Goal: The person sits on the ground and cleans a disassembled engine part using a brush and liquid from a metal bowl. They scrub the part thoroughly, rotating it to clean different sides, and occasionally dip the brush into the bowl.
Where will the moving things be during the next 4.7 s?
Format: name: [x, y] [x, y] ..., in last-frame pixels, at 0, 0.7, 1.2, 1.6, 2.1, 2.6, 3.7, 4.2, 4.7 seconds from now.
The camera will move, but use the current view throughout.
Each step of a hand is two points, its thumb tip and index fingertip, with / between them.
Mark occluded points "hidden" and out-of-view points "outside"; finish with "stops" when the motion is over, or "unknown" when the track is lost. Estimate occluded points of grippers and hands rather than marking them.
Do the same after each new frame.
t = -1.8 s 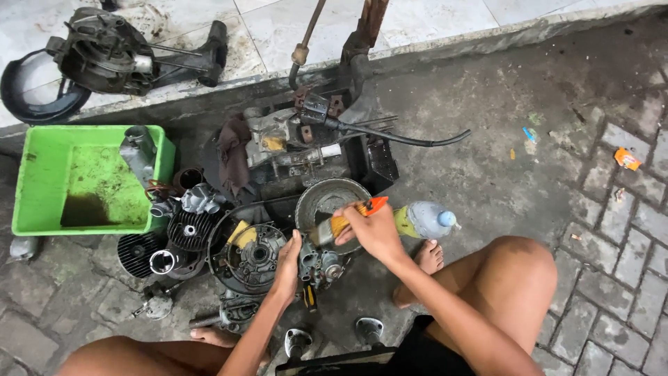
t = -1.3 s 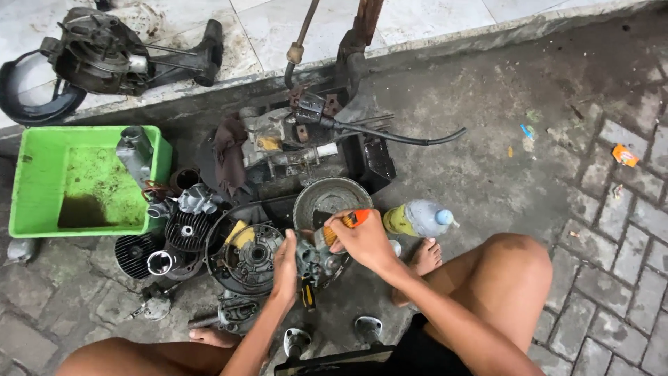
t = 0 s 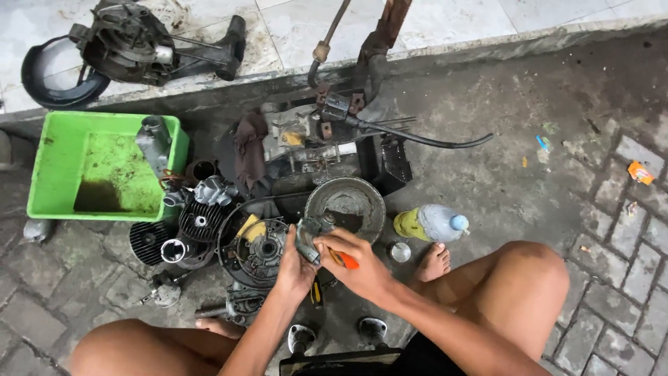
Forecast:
paintbrush with yellow and orange handle: [337, 255] [341, 249] [342, 248] [340, 250] [342, 245] [342, 255] [369, 207] [369, 210] [363, 215]
grey metal carburetor: [311, 241] [312, 244] [309, 239] [304, 237] [299, 235] [298, 237] [312, 238] [320, 250] [314, 266]
left hand: [293, 225]/[312, 234] [286, 223]/[317, 232] [289, 226]/[301, 228] [279, 231]/[298, 235] [270, 226]/[292, 222] [269, 224]/[298, 222] [301, 239]/[302, 220] [317, 240]/[316, 234] [301, 237]/[319, 236]
right hand: [318, 246]/[313, 248] [321, 244]/[316, 246] [327, 243]/[315, 237] [331, 250]/[325, 253] [331, 242]/[325, 241] [324, 251]/[318, 247] [376, 197]/[362, 198] [376, 203]/[362, 202] [365, 205]/[353, 208]

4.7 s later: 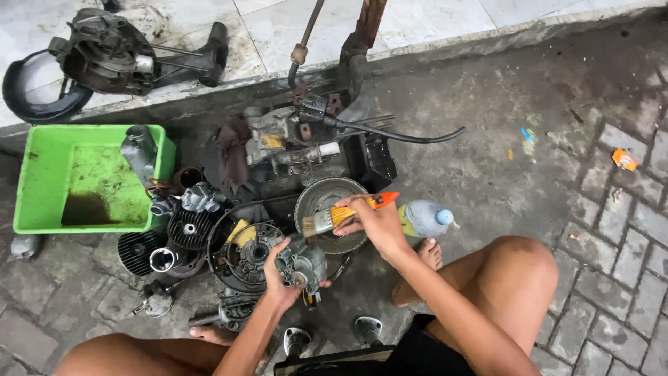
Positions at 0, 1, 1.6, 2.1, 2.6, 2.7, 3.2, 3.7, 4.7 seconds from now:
paintbrush with yellow and orange handle: [348, 213] [342, 224] [338, 226] [340, 220] [318, 243] [323, 256] [323, 261] [317, 262] [338, 224]
grey metal carburetor: [302, 266] [310, 280] [320, 286] [312, 276] [290, 254] [288, 252] [292, 246] [300, 244] [297, 248]
left hand: [288, 238]/[307, 236] [279, 239]/[308, 239] [283, 230]/[300, 239] [287, 231]/[288, 235] [270, 233]/[291, 234] [269, 231]/[290, 229] [277, 219]/[298, 226] [289, 221]/[300, 232] [278, 229]/[297, 222]
right hand: [348, 203]/[337, 207] [339, 215]/[331, 222] [334, 222]/[326, 226] [339, 211]/[330, 213] [306, 256]/[288, 238] [306, 259]/[289, 228] [302, 262]/[301, 222] [319, 257]/[304, 222] [331, 219]/[323, 214]

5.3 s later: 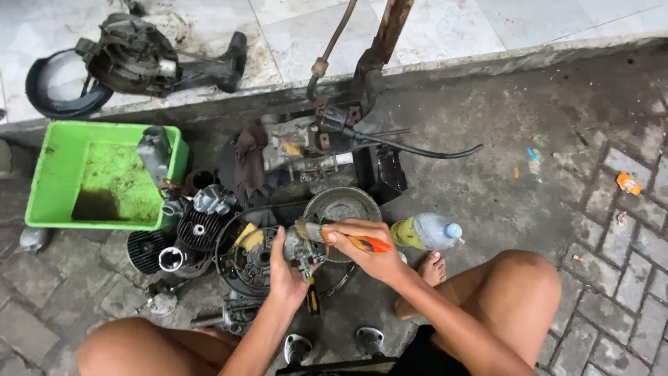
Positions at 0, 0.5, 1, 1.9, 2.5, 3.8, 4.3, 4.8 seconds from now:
paintbrush with yellow and orange handle: [344, 238] [343, 246] [336, 235] [333, 239] [344, 223] [335, 245] [326, 257] [335, 239]
grey metal carburetor: [304, 251] [302, 250] [310, 260] [321, 267] [329, 268] [310, 261] [297, 251] [294, 249]
left hand: [283, 217]/[287, 229] [280, 224]/[302, 231] [280, 236]/[311, 233] [283, 240]/[321, 237] [302, 240]/[312, 237] [283, 219]/[303, 239] [272, 240]/[291, 247] [276, 230]/[293, 239]
right hand: [330, 233]/[321, 226] [328, 248]/[316, 244] [328, 223]/[322, 227] [325, 229]/[318, 232] [343, 213]/[334, 225] [330, 233]/[326, 246] [314, 260]/[308, 262] [333, 226]/[324, 233]

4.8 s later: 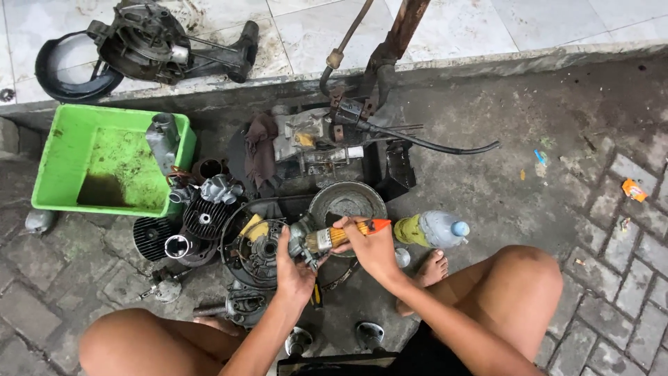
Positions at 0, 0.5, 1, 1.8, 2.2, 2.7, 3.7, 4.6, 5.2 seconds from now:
paintbrush with yellow and orange handle: [344, 234] [347, 235] [345, 238] [358, 222] [354, 226] [355, 227] [365, 213] [369, 217] [372, 211]
grey metal carburetor: [303, 242] [312, 247] [314, 249] [313, 250] [307, 249] [308, 249] [327, 252] stops
left hand: [286, 223]/[301, 233] [287, 227]/[307, 237] [287, 226]/[310, 234] [292, 228]/[318, 232] [283, 225]/[312, 231] [285, 228]/[312, 234] [336, 250]/[321, 227] [331, 250]/[325, 233] [334, 253]/[324, 233]
right hand: [343, 221]/[334, 227] [342, 226]/[337, 229] [339, 230]/[330, 234] [354, 211]/[346, 213] [354, 217]/[344, 221] [349, 219]/[342, 224] [366, 202]/[354, 206] [367, 206]/[360, 214] [372, 202]/[363, 208]

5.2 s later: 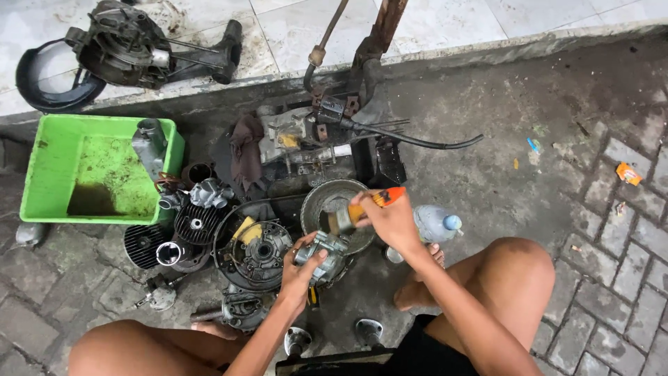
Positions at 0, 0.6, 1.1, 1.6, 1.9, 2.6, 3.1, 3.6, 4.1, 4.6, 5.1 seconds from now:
paintbrush with yellow and orange handle: [361, 210] [371, 209] [368, 213] [360, 215] [365, 206] [355, 218] [351, 222] [351, 225] [350, 219] [344, 228] [340, 232]
grey metal carburetor: [322, 256] [325, 266] [309, 264] [307, 262] [302, 260] [302, 252] [300, 251] [297, 252] [301, 247] [295, 242] [294, 243]
left hand: [326, 254]/[316, 233] [313, 256]/[323, 241] [296, 245]/[317, 233] [285, 245]/[300, 235] [277, 239]/[315, 231] [279, 229]/[319, 232] [276, 228]/[304, 228] [278, 230]/[301, 217] [282, 229]/[306, 228] [279, 231]/[293, 231] [277, 230]/[280, 239]
right hand: [361, 201]/[352, 207] [369, 197]/[357, 206] [365, 200]/[357, 207] [355, 202]/[353, 205] [365, 195]/[357, 200] [356, 211]/[342, 214] [350, 216]/[339, 219] [350, 217]/[339, 216] [350, 212]/[339, 209] [344, 222]/[334, 222] [340, 228]/[330, 226]

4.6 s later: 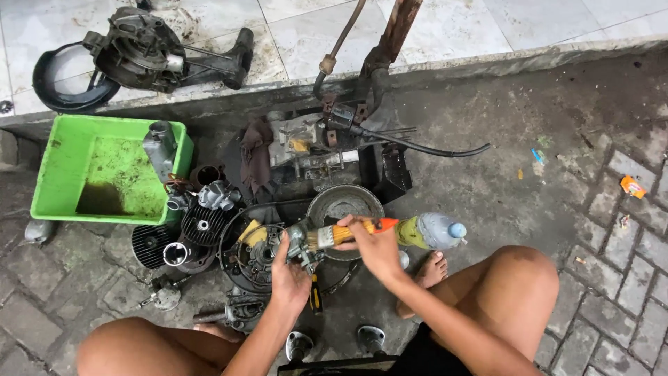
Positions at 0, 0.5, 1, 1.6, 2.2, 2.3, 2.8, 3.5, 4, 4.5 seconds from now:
paintbrush with yellow and orange handle: [350, 233] [346, 237] [336, 249] [340, 243] [344, 239] [341, 242] [343, 240] [360, 219] [359, 227] [354, 231]
grey metal carburetor: [302, 245] [300, 247] [301, 251] [301, 255] [298, 255] [297, 253] [296, 254] [301, 255] [296, 255] [293, 256]
left hand: [286, 234]/[300, 235] [284, 234]/[286, 243] [291, 235]/[302, 236] [279, 236]/[298, 243] [275, 241]/[294, 246] [279, 239]/[297, 243] [279, 238]/[285, 238] [281, 237]/[303, 227] [275, 238]/[302, 229] [268, 241]/[296, 236]
right hand: [350, 227]/[340, 227] [346, 233]/[336, 231] [329, 239]/[322, 248] [334, 235]/[327, 236] [341, 233]/[334, 233] [334, 230]/[329, 233] [338, 230]/[332, 232] [357, 210]/[351, 209] [357, 219]/[349, 218] [352, 223]/[346, 222]

